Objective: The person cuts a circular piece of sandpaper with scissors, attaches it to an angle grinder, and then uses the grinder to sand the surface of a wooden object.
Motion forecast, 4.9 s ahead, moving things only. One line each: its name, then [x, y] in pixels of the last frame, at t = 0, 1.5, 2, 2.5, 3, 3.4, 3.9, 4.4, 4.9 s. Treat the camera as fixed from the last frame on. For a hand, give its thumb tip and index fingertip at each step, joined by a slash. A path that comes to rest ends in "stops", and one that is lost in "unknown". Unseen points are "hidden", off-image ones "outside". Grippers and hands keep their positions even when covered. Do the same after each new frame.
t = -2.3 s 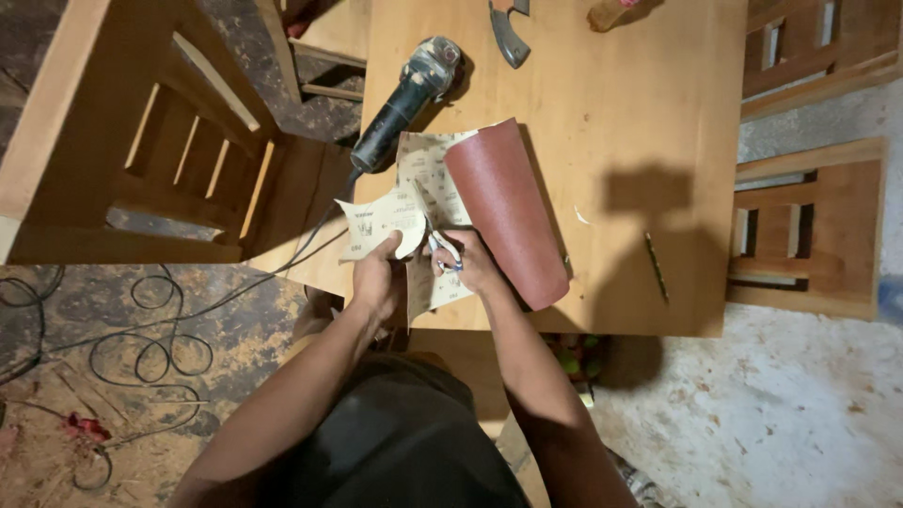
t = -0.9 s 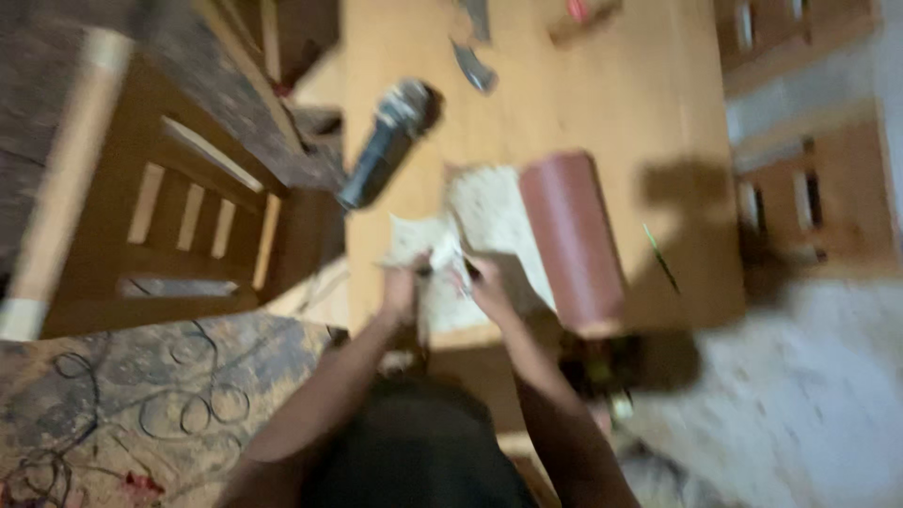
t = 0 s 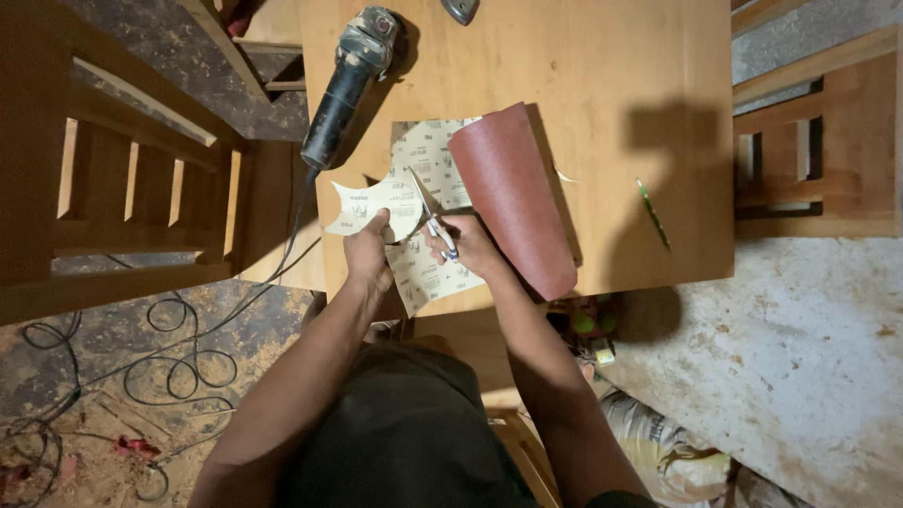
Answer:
white and blue scissors: [436, 226] [434, 217] [436, 210] [436, 213] [427, 208] [426, 207] [426, 204] [423, 208] [418, 220]
rounded cream sandpaper piece: [381, 207] [370, 207] [367, 201] [368, 205] [361, 202] [360, 202] [357, 203] [354, 200] [359, 211]
left hand: [383, 212]/[386, 206] [373, 206]/[372, 198] [371, 204]/[371, 197] [375, 210]/[373, 204] [368, 207]/[360, 194] [367, 208]/[356, 189] [363, 206]/[358, 193] [357, 203]/[351, 191] [363, 217]/[363, 201]

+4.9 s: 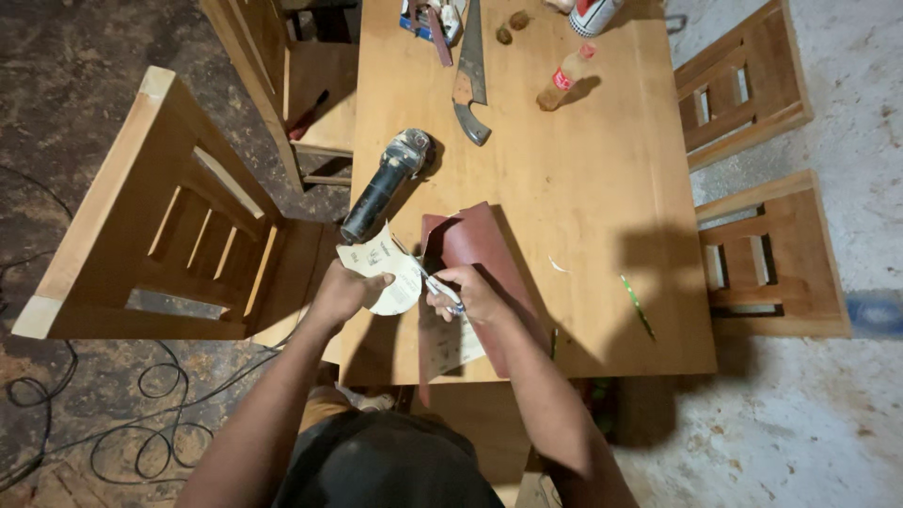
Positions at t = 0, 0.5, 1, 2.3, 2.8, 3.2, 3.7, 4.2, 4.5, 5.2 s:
white and blue scissors: [435, 285] [510, 273] [525, 321] [467, 317] [476, 309] [468, 305] [481, 356] [505, 358] [502, 351] [500, 350]
rounded cream sandpaper piece: [387, 272] [363, 289] [461, 287] [380, 298] [414, 297] [417, 299] [424, 269] [456, 286] stops
red sandpaper roll: [480, 279] [480, 270] [515, 267] [604, 277] [613, 309] stops
left hand: [390, 277]/[390, 265] [371, 285]/[377, 276] [463, 285]/[471, 277] [362, 304]/[359, 289] [398, 294]/[403, 278] [406, 305]/[417, 293] [414, 294]/[418, 263] [449, 311]/[453, 291] [448, 310]/[449, 289] [449, 311]/[450, 296]
right hand: [429, 301]/[431, 299] [501, 278]/[497, 264] [516, 316]/[532, 312] [453, 323]/[475, 307] [455, 320]/[463, 302] [447, 310]/[454, 304] [444, 400]/[454, 351] [468, 403]/[476, 358] [460, 395]/[480, 372] [456, 392]/[476, 372]

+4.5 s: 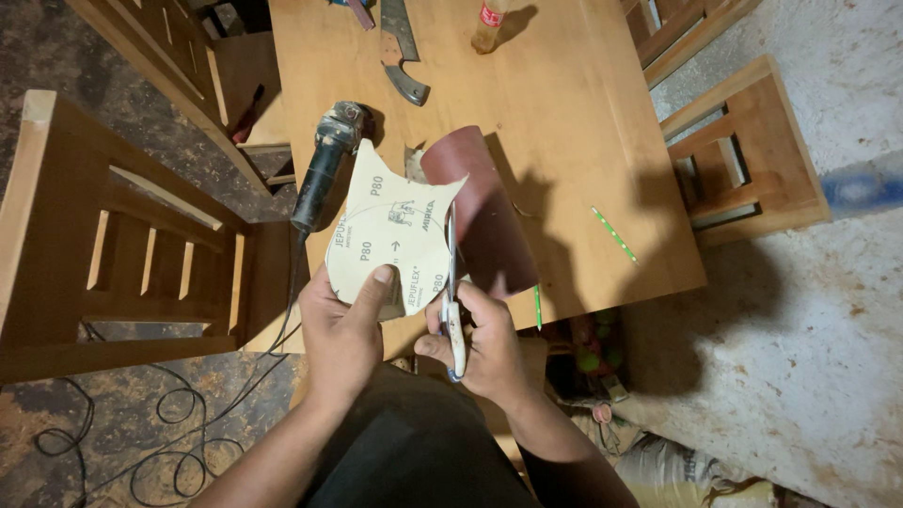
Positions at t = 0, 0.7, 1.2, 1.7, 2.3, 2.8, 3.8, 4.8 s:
white and blue scissors: [451, 299] [452, 299] [461, 320] [455, 318] [461, 314] stops
rounded cream sandpaper piece: [389, 244] [390, 244] [382, 246] [406, 259] [412, 258] [414, 260] [413, 260] [421, 268]
left hand: [386, 269]/[386, 248] [387, 270]/[389, 256] [373, 269]/[334, 222] [393, 282]/[401, 259] [413, 293]/[424, 283] [416, 294]/[429, 286] [421, 295]/[425, 285] [421, 298]/[422, 292]
right hand: [412, 350]/[437, 325] [411, 348]/[434, 326] [434, 374]/[430, 317] [422, 381]/[428, 328] [425, 369]/[428, 309] [432, 367]/[433, 310] [419, 369]/[431, 320] [429, 368]/[434, 308]

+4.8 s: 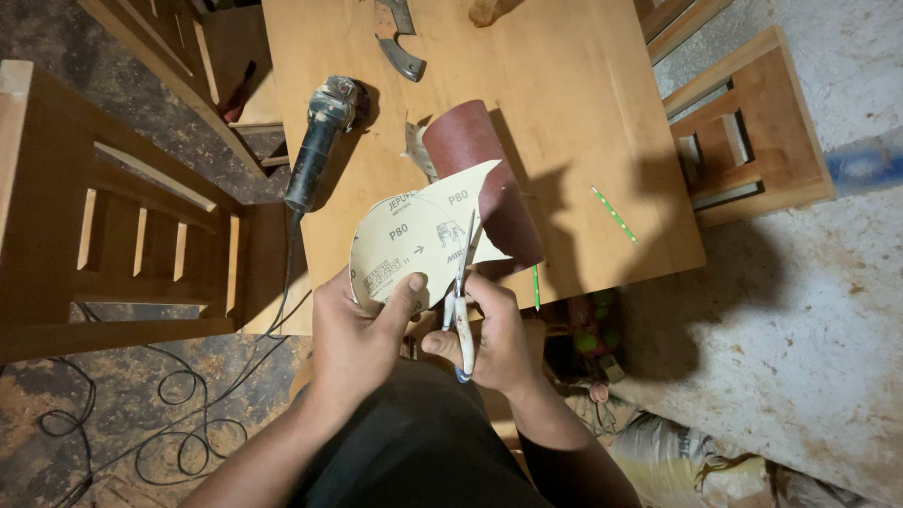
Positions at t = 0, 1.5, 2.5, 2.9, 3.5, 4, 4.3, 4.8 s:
rounded cream sandpaper piece: [415, 246] [415, 249] [411, 257] [409, 261] [411, 259] [410, 260] [408, 259] [406, 269]
left hand: [415, 276]/[416, 270] [413, 281]/[415, 267] [409, 287]/[409, 279] [406, 295]/[406, 290] [405, 289]/[409, 281] [402, 290]/[405, 285] [404, 288]/[407, 279] [402, 296]/[404, 297]
right hand: [422, 346]/[429, 287] [418, 344]/[435, 303] [425, 347]/[442, 318] [435, 341]/[445, 275] [430, 343]/[442, 316] [430, 349]/[439, 316] stops

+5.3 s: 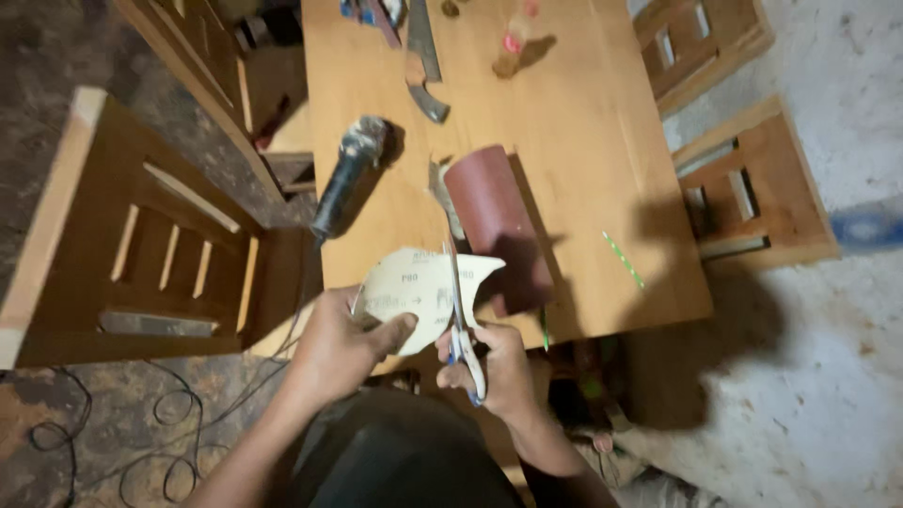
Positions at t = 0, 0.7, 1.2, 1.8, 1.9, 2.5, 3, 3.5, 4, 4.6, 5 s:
white and blue scissors: [460, 327] [449, 308] [452, 317] [450, 318] [450, 318] [452, 320] [447, 320] [447, 318] [452, 315] stops
rounded cream sandpaper piece: [415, 296] [404, 278] [402, 284] [399, 286] [399, 287] [399, 290] [398, 290] [400, 287] [405, 289] stops
left hand: [410, 321]/[408, 313] [409, 295]/[416, 296] [409, 301]/[413, 300] [407, 299]/[412, 293] [408, 301]/[413, 290] [408, 303]/[412, 295] [406, 302]/[413, 295] [409, 300]/[415, 291] [415, 301]/[421, 308] [415, 308]/[417, 308] [415, 313]/[422, 307]
right hand: [434, 375]/[445, 349] [432, 355]/[442, 275] [430, 365]/[446, 282] [422, 364]/[440, 293] [424, 363]/[439, 294] [430, 366]/[439, 301] [425, 363]/[433, 299] [429, 356]/[433, 307] [432, 350]/[442, 304] [433, 353]/[442, 304] [440, 358]/[453, 274]

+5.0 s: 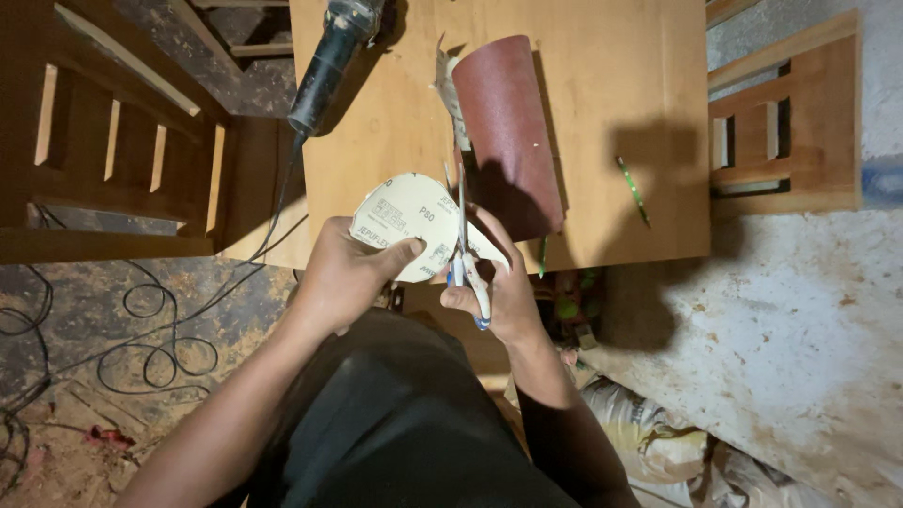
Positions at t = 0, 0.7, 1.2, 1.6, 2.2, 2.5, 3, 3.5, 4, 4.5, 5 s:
white and blue scissors: [464, 253] [462, 256] [457, 263] [456, 268] [453, 271] [453, 268] [452, 269] [448, 273] stops
rounded cream sandpaper piece: [408, 226] [408, 228] [401, 230] [399, 239] [397, 219] [397, 233] [396, 227] [395, 236] [391, 237] stops
left hand: [418, 250]/[424, 243] [417, 245]/[424, 234] [410, 250]/[411, 237] [405, 264]/[402, 257] [408, 238]/[411, 231] [408, 253]/[408, 249] [406, 247]/[408, 249] [405, 249]/[408, 253] [400, 253]/[408, 247] [402, 253]/[407, 251] [399, 256]/[402, 259]
right hand: [445, 303]/[461, 208] [436, 307]/[450, 220] [435, 305]/[446, 270] [432, 311]/[440, 273] [419, 305]/[436, 272] [427, 313]/[438, 286] [424, 321]/[438, 288] [422, 311]/[430, 273] [419, 320]/[426, 280] [414, 324]/[424, 292] [413, 319]/[423, 295]

